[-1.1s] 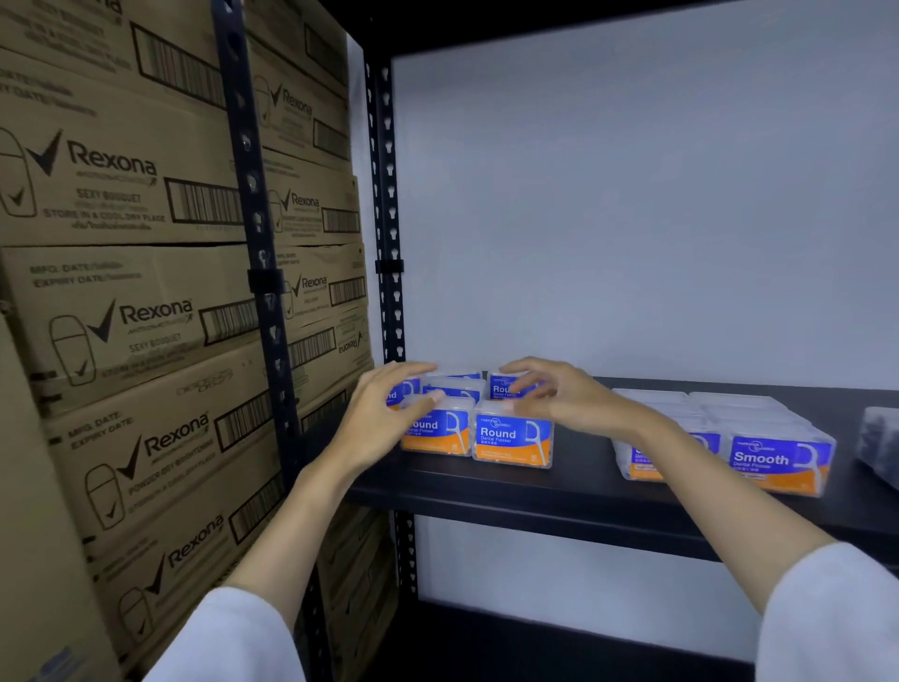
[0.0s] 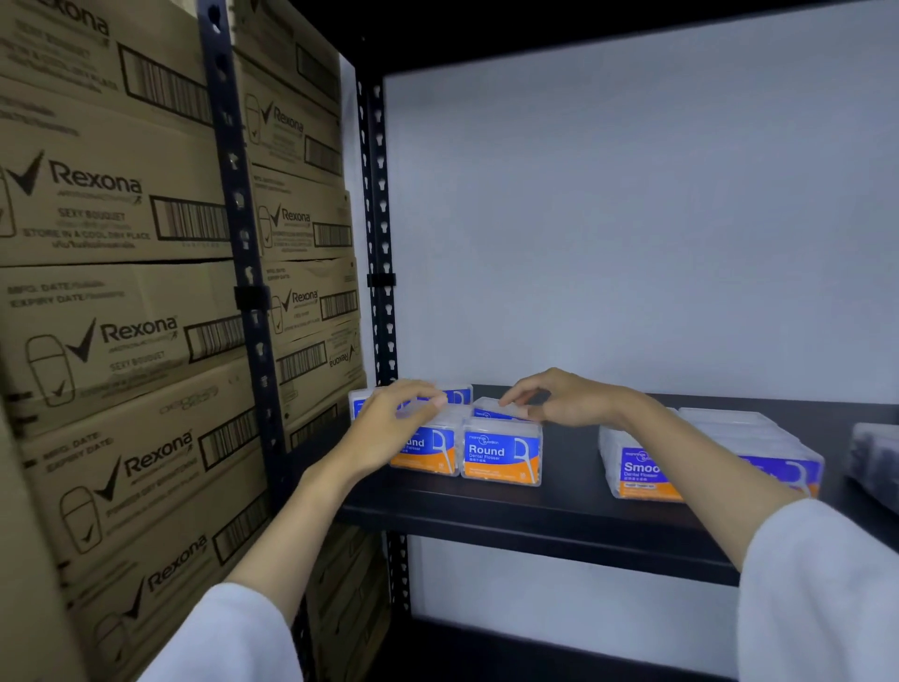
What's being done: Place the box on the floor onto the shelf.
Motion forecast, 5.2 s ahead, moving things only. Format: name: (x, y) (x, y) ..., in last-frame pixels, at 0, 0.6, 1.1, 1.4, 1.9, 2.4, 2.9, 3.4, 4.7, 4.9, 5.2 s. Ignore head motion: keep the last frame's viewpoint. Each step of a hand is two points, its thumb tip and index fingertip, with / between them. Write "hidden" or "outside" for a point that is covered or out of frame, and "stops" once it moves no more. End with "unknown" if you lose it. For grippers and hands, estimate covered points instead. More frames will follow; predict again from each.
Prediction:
blue and orange Round floss box: (377, 409) (377, 409) (377, 409) (381, 406) (457, 402) (465, 400) (448, 406) hidden hidden hidden hidden
blue and orange Round floss box: (444, 401) (444, 401) (444, 401) (442, 400) (520, 407) (520, 410) (514, 414) hidden hidden hidden hidden
left hand: (439, 399)/(444, 391) (444, 435)/(447, 403) (386, 378)/(393, 361) (390, 398)/(398, 385) (455, 395)/(467, 389) (467, 377)/(472, 385) (461, 381)/(464, 391) (453, 458)/(458, 400) (440, 413)/(403, 374) (461, 381)/(449, 348) (579, 363)/(588, 339)
right hand: (517, 407)/(499, 403) (505, 441)/(504, 416) (456, 371)/(452, 358) (451, 397)/(439, 380) (530, 398)/(517, 388) (497, 391)/(501, 398) (497, 423)/(499, 404) (502, 457)/(502, 400) (497, 435)/(553, 384) (569, 422)/(599, 381) (718, 430)/(712, 393)

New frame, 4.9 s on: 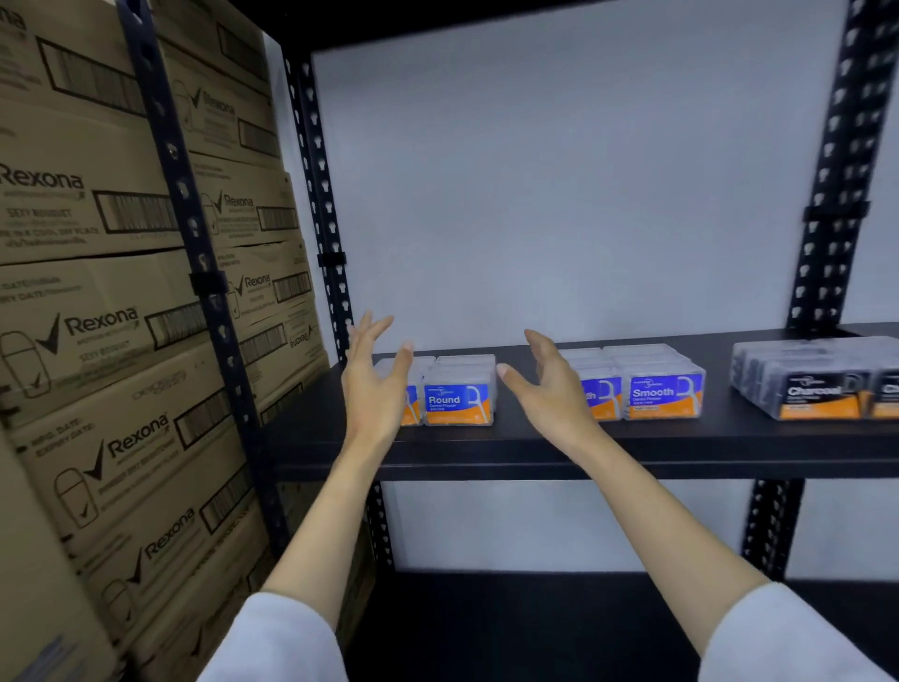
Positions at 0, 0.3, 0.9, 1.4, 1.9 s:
left hand: (411, 340)/(398, 313) (509, 314)/(514, 293) (563, 344)/(537, 345) (590, 350)/(559, 346) (578, 337)/(560, 341)
right hand: (506, 365)/(529, 330) (619, 357)/(615, 328) (659, 353)/(667, 349) (665, 358)/(676, 342) (668, 352)/(687, 334)

